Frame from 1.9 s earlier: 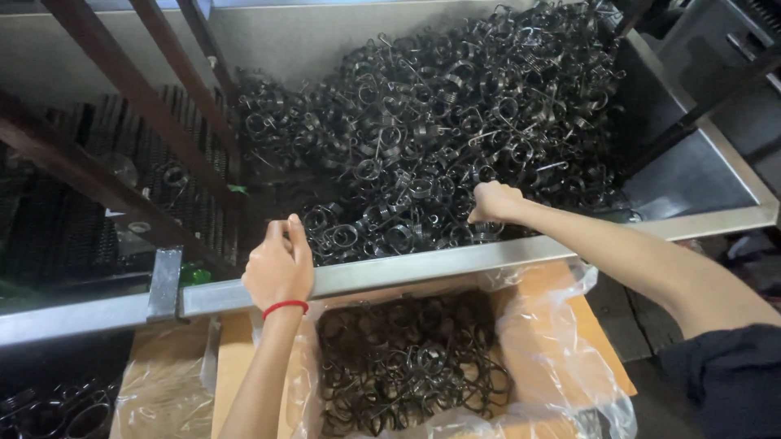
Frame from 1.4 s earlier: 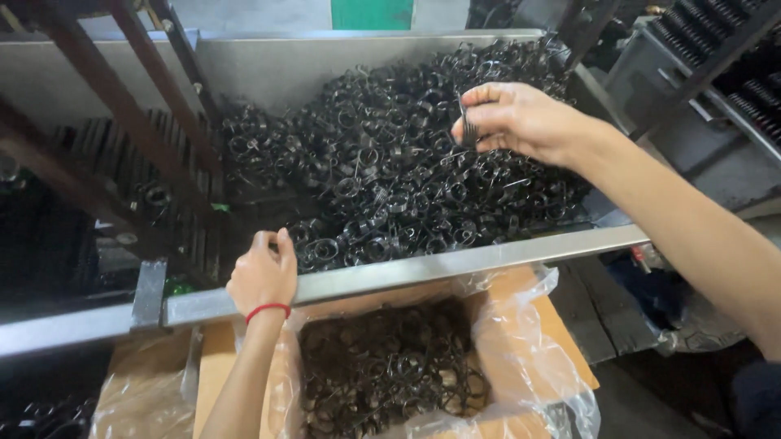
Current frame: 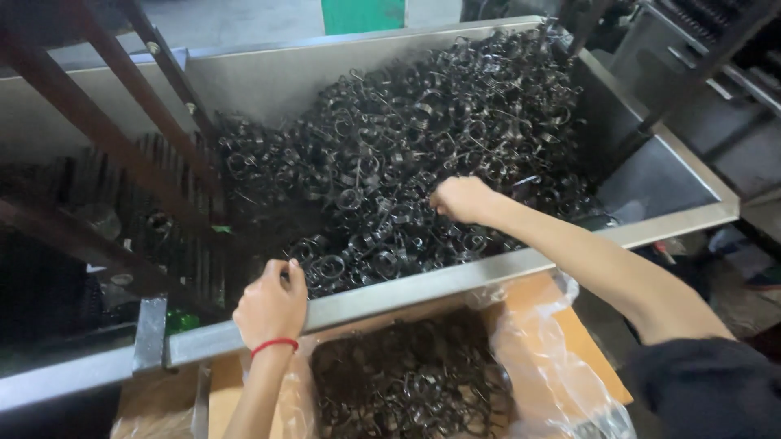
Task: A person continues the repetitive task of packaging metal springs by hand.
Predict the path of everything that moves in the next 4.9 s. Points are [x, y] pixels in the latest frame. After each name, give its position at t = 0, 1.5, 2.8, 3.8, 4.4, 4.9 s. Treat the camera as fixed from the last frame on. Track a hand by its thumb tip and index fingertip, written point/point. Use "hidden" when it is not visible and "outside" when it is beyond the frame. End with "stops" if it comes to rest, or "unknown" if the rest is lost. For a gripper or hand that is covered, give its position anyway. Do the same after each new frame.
small bunch of black torsion springs: [436, 204] [458, 199] [457, 160] [473, 232] [460, 311] [461, 317]
left hand: [294, 266]/[290, 273] [295, 269]/[294, 297] [293, 268]/[293, 299] [299, 264]/[296, 276] stops
right hand: [439, 211]/[437, 209] [460, 209]/[474, 211] [453, 173]/[460, 174] [472, 256]/[474, 259] [451, 336]/[457, 335] [457, 346]/[464, 347]

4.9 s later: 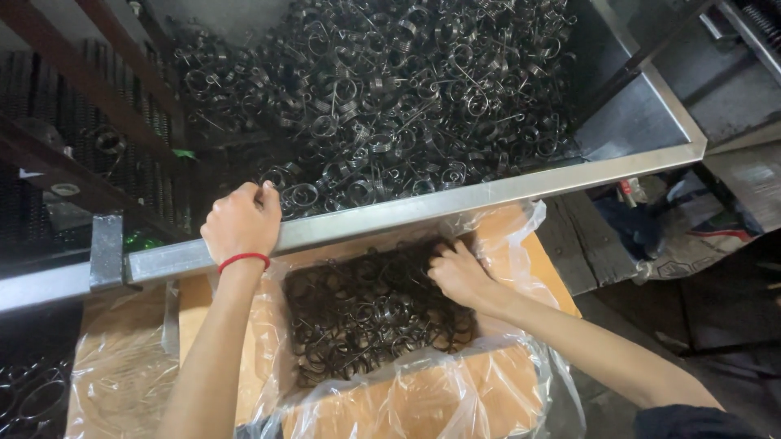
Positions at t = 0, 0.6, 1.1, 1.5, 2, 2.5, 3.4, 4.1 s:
black coiled torsion spring: hidden hidden hidden [421, 129] [410, 109] [403, 251] hidden hidden
black coiled torsion spring: hidden hidden hidden hidden hidden hidden [400, 142] [415, 135]
left hand: [269, 190]/[264, 202] [267, 189]/[263, 200] [267, 187]/[263, 202] [259, 187]/[258, 205] [266, 197]/[264, 211] [267, 194]/[263, 209] [257, 186]/[258, 218] [262, 198]/[261, 221]
right hand: [431, 279]/[438, 280] [435, 310]/[442, 303] [438, 277]/[438, 274] [416, 141]/[427, 129] [407, 116]/[438, 141] [404, 261]/[400, 256] [399, 151]/[404, 148] [417, 148]/[417, 150]

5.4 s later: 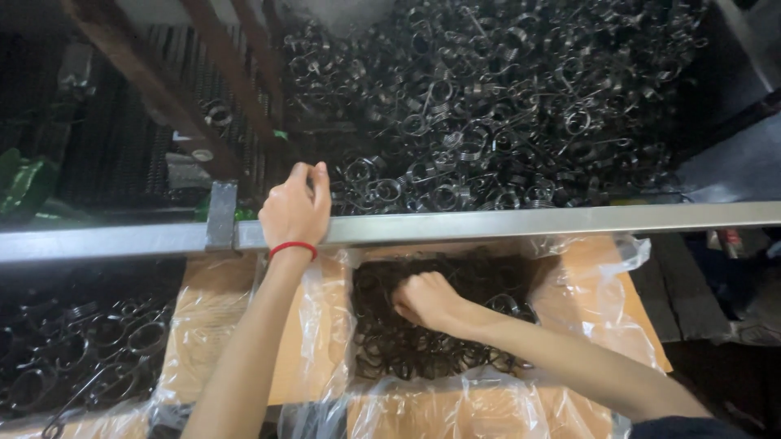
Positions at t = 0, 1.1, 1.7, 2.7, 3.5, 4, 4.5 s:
black coiled torsion spring: hidden hidden hidden hidden [525, 93] [532, 69] [506, 122]
left hand: [324, 167]/[317, 181] [317, 179]/[309, 216] [313, 182]/[307, 220] [308, 194]/[299, 231] [306, 190]/[300, 225] [310, 187]/[308, 221] [311, 185]/[305, 220]
right hand: [398, 308]/[408, 309] [513, 180]/[506, 152] [536, 167]/[519, 133] [503, 161]/[495, 151] [530, 99]/[535, 95] [533, 73]/[536, 71] [521, 118]/[515, 128]

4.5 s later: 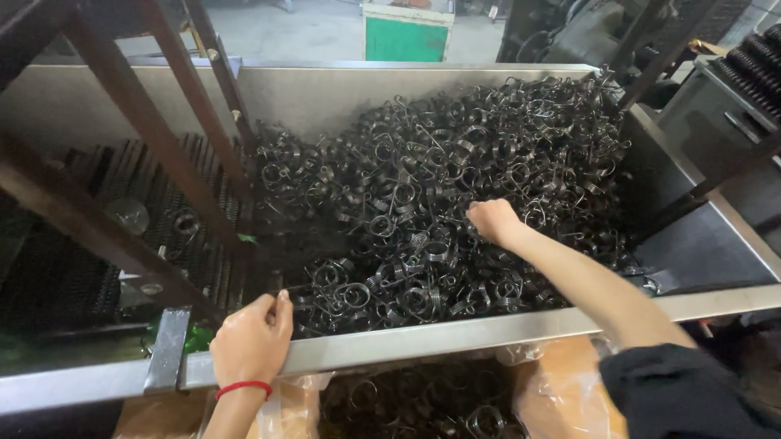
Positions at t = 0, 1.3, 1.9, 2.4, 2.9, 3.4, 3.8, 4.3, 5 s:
black coiled torsion spring: [470, 217] outside hidden hidden hidden hidden hidden hidden hidden
black coiled torsion spring: hidden hidden hidden hidden hidden [476, 139] [502, 181] [527, 282] [582, 148]
left hand: [284, 298]/[277, 335] [292, 301]/[288, 316] [295, 304]/[288, 327] [300, 309]/[291, 341] [295, 304]/[285, 339] [293, 302]/[279, 334] [293, 289]/[286, 319] [295, 301]/[287, 319] [299, 295]/[295, 310]
right hand: [483, 214]/[479, 222] outside outside [436, 203]/[443, 185] [449, 165]/[465, 148] [468, 170]/[460, 143] [500, 193]/[501, 181] [524, 290]/[514, 276] [583, 138]/[576, 127]

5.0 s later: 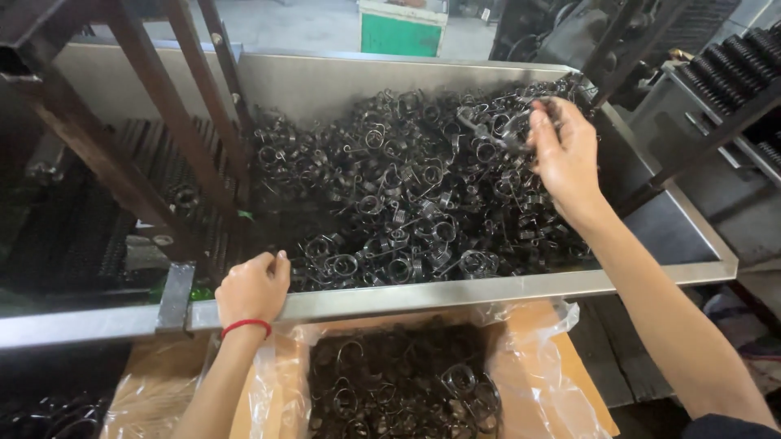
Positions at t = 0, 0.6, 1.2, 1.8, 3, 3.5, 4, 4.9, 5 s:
black coiled torsion spring: [537, 124] [399, 368] [403, 399] hidden hidden hidden hidden hidden hidden
tangled black torsion springs: hidden hidden hidden hidden [442, 190] [454, 140] [481, 176] [405, 157] [404, 158]
right hand: [537, 114]/[533, 106] [415, 380]/[403, 352] [410, 397]/[399, 402] [409, 366]/[415, 370] [442, 200]/[432, 188] [492, 45]/[499, 29] [496, 114]/[487, 105] [392, 166]/[399, 143] [394, 164]/[397, 141]

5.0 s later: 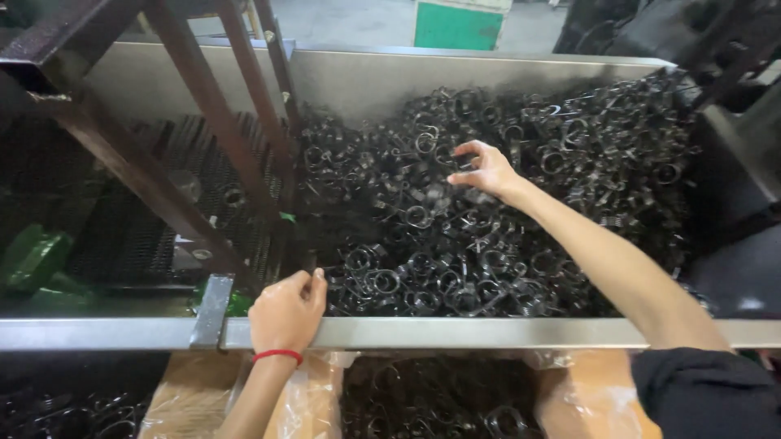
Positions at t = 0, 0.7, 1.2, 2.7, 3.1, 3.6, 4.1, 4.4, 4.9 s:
tangled black torsion springs: [461, 171] [519, 231] [525, 256] hidden hidden hidden hidden hidden hidden
right hand: [450, 178]/[455, 151] [531, 230]/[519, 214] [523, 271]/[524, 241] [348, 416]/[341, 363] [341, 426]/[340, 374] [354, 435]/[342, 392] outside/[356, 373] outside/[357, 376] [401, 281]/[401, 272]

